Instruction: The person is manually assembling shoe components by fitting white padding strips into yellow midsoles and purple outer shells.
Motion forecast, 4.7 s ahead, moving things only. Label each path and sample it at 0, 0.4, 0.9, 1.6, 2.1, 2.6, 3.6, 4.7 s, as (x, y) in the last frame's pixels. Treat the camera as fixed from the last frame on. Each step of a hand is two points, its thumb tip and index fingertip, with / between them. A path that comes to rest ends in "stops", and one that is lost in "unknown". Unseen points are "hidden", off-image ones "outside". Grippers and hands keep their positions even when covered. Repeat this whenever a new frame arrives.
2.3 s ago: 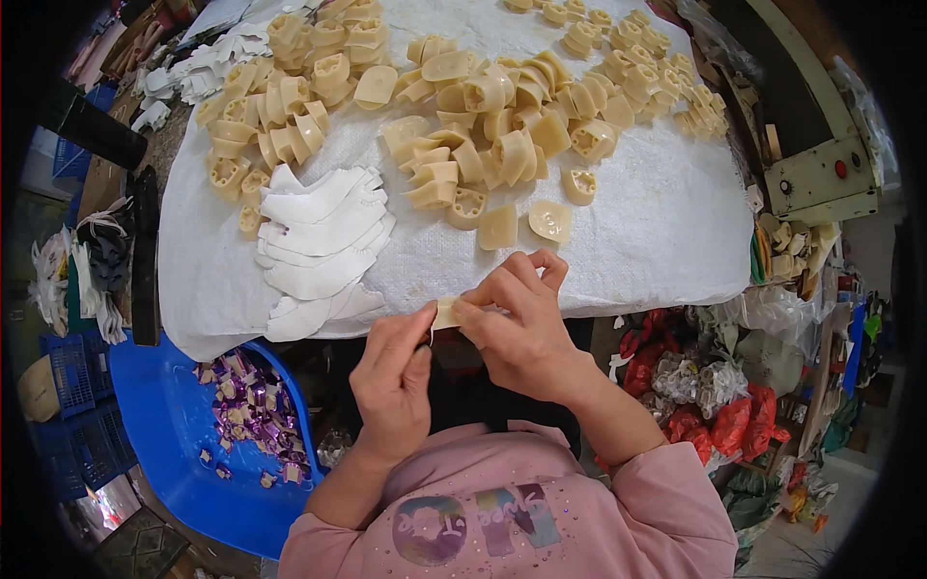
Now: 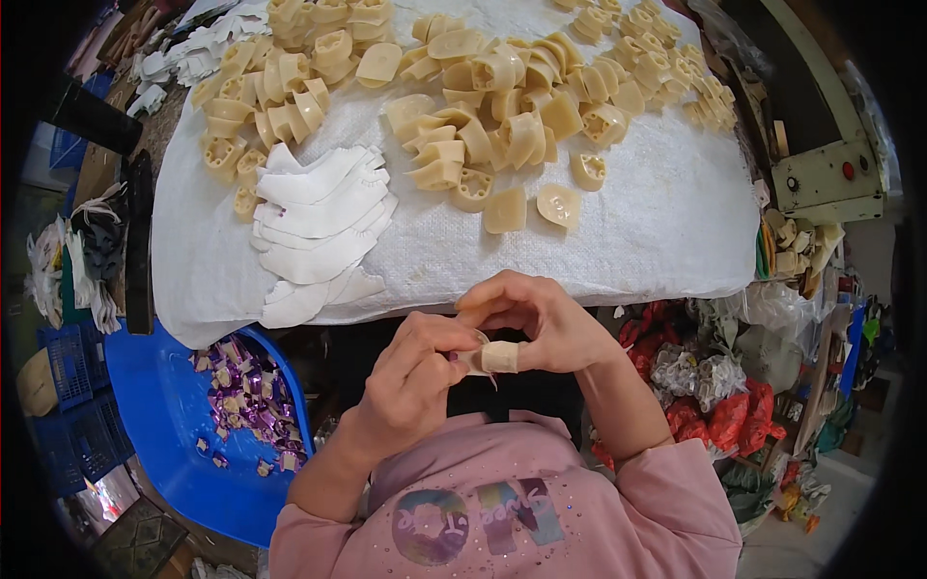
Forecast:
beige plastic heel block: (472, 352) (459, 327) (471, 330) (483, 343) (515, 349) (484, 322) (449, 330) (437, 320)
purple and white covering strip: (461, 358) (421, 324) (449, 335) hidden hidden (462, 304) (433, 316) (421, 295)
left hand: (461, 357)/(448, 368) (457, 329)/(444, 317) (471, 335)/(459, 325) (467, 344)/(474, 273) (486, 348)/(482, 256) (468, 321)/(461, 265) (439, 350)/(418, 248) (377, 296)/(407, 235)
right hand: (480, 353)/(462, 301) (490, 304)/(473, 266) (470, 327)/(476, 315) (479, 364)/(482, 300) (521, 299)/(506, 302) (508, 343)/(471, 290) (453, 320)/(464, 316) (475, 296)/(456, 285)

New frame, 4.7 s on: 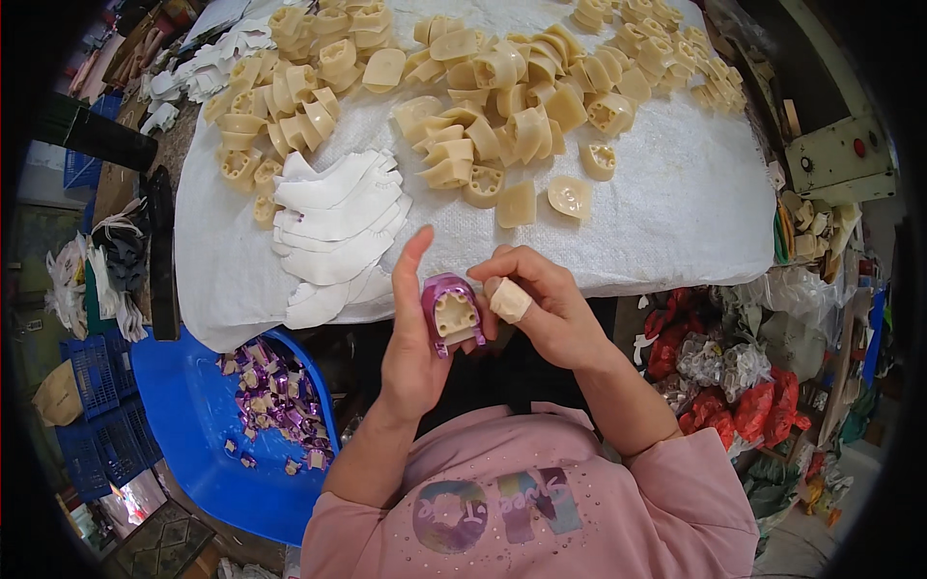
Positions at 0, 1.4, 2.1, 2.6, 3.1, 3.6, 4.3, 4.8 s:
beige plastic heel block: (453, 314) (478, 322) (470, 306) (472, 307) (482, 313) (463, 315) (239, 420) hidden
purple and white covering strip: (437, 291) (487, 293) (474, 276) (481, 277) (473, 288) (443, 310) hidden hidden
left hand: (394, 293)/(423, 234) (498, 329)/(461, 298) (500, 303)/(457, 290) (503, 313)/(456, 287) (466, 301)/(498, 309) (427, 289)/(489, 306) (268, 409)/(240, 387) (304, 337)/(277, 308)
right hand: (490, 290)/(471, 280) (508, 293)/(478, 289) (489, 290)/(475, 268) (493, 280)/(477, 270) (489, 314)/(479, 295) (476, 296)/(461, 273) (415, 268)/(389, 248) (342, 282)/(337, 269)

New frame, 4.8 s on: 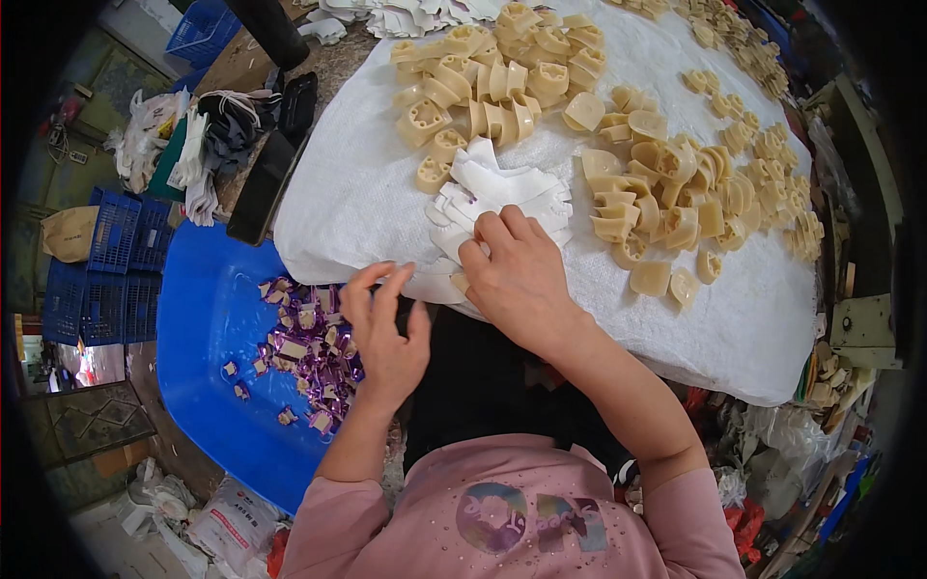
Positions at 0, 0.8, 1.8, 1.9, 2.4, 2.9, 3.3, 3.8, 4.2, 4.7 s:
beige plastic heel block: (684, 287) (684, 287) (684, 287) (684, 287) (684, 287) (684, 287) (680, 285) (678, 312) (683, 325) (619, 358)
purple and white covering strip: hidden (512, 228) (504, 231) (523, 228) (709, 268) (583, 315) (558, 301) (565, 301) (577, 307) (589, 321)
left hand: (407, 305)/(401, 267) (465, 283)/(474, 252) (466, 253)/(462, 250) (465, 255)/(458, 250) (455, 255)/(443, 228) (583, 334)/(603, 327) (554, 294)/(569, 273) (551, 295)/(573, 281) (560, 300)/(584, 280) (581, 329)/(607, 313)
right hand: (478, 273)/(480, 260) (519, 257)/(522, 242) (511, 261)/(514, 245) (527, 260)/(533, 244) (717, 289)/(721, 282) (584, 362)/(593, 341) (673, 313)/(692, 285) (678, 336)/(683, 319) (673, 344)/(691, 314) (615, 351)/(644, 346)

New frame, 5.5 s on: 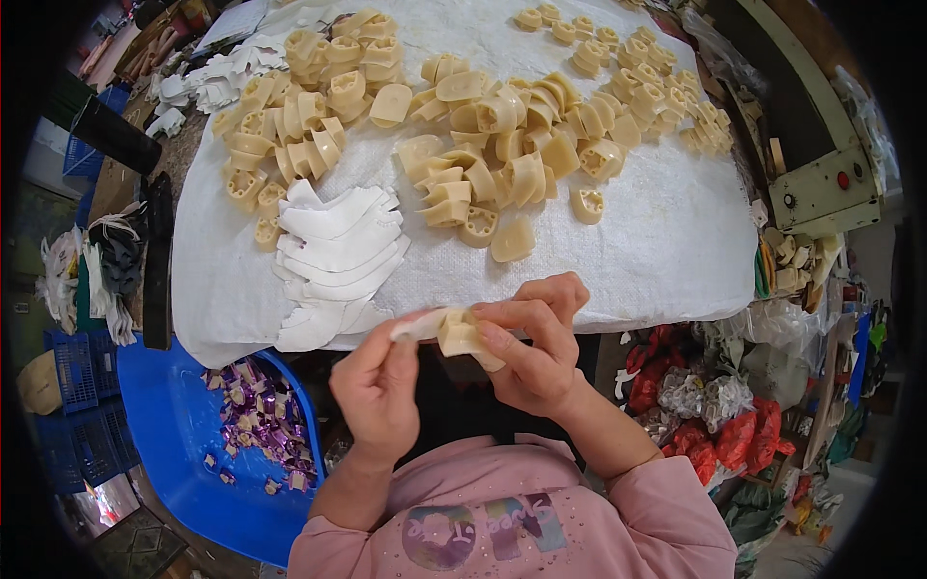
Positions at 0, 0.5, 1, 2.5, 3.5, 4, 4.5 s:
beige plastic heel block: (459, 333) (460, 328) (473, 358) (471, 344) (476, 353) (483, 351) (486, 339)
purple and white covering strip: (427, 324) (440, 340) (459, 353) hidden (445, 344) (465, 347) (463, 343)
left hand: (410, 342)/(427, 312) (436, 346)/(438, 329) (468, 351)/(456, 347) (469, 366)/(471, 367) (466, 350)/(457, 333) (475, 350)/(462, 343) (465, 381)/(464, 319)
right hand: (478, 347)/(480, 333) (486, 354)/(475, 338) (479, 365)/(471, 353) (497, 353)/(474, 332) (486, 346)/(471, 319) (483, 346)/(484, 332) (489, 356)/(491, 280)

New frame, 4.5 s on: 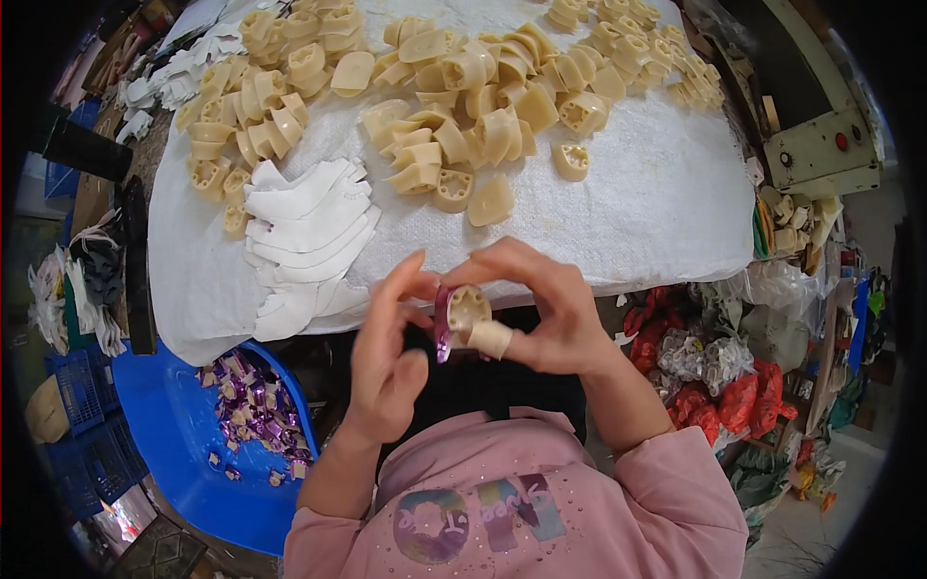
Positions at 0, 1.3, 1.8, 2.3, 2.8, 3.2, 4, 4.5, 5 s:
beige plastic heel block: (466, 313) (438, 327) (425, 303) (450, 323) (451, 329) (448, 318) (441, 313) (392, 338) (226, 432)
purple and white covering strip: (442, 318) (422, 317) (419, 294) (439, 345) (454, 299) (453, 286) (441, 310) (390, 333) hidden
left hand: (443, 362)/(441, 292) (422, 320)/(408, 264) (448, 371)/(386, 247) (454, 336)/(436, 286) (474, 328)/(431, 302) (480, 312)/(428, 298) (450, 340)/(432, 314) (394, 353)/(379, 331) (235, 426)/(219, 415)
right hand: (472, 331)/(467, 247) (447, 332)/(413, 293) (430, 320)/(442, 283) (460, 282)/(459, 296) (470, 293)/(446, 300) (482, 280)/(441, 284) (453, 334)/(439, 294) (400, 350)/(393, 305) (372, 255)/(349, 231)

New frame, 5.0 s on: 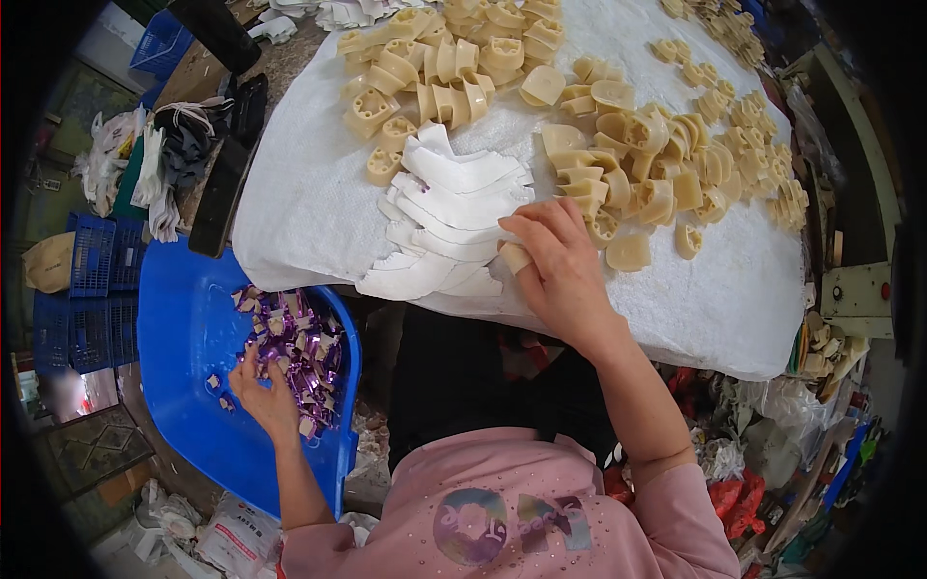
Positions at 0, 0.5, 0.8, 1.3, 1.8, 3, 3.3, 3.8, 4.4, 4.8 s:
purple and white covering strip: hidden hidden (452, 241) (491, 181) (481, 218) (553, 338) (554, 336) (548, 349) (554, 333) (547, 352)
left hand: (269, 362)/(255, 345) (422, 252)/(425, 229) (431, 251)/(432, 228) (433, 250)/(434, 225) (422, 241)/(441, 184) (549, 337)/(549, 339) (551, 342)/(549, 343) (545, 337)/(538, 342) (546, 349)/(548, 347) (544, 338)/(547, 337)
right hand: (512, 257)/(504, 227) (451, 201)/(422, 181) (456, 210)/(437, 196) (532, 199)/(520, 175) (513, 213)/(507, 189) (574, 349)/(577, 327) (570, 357)/(577, 342) (582, 352)/(584, 330) (577, 356)/(574, 338) (594, 342)/(596, 326)

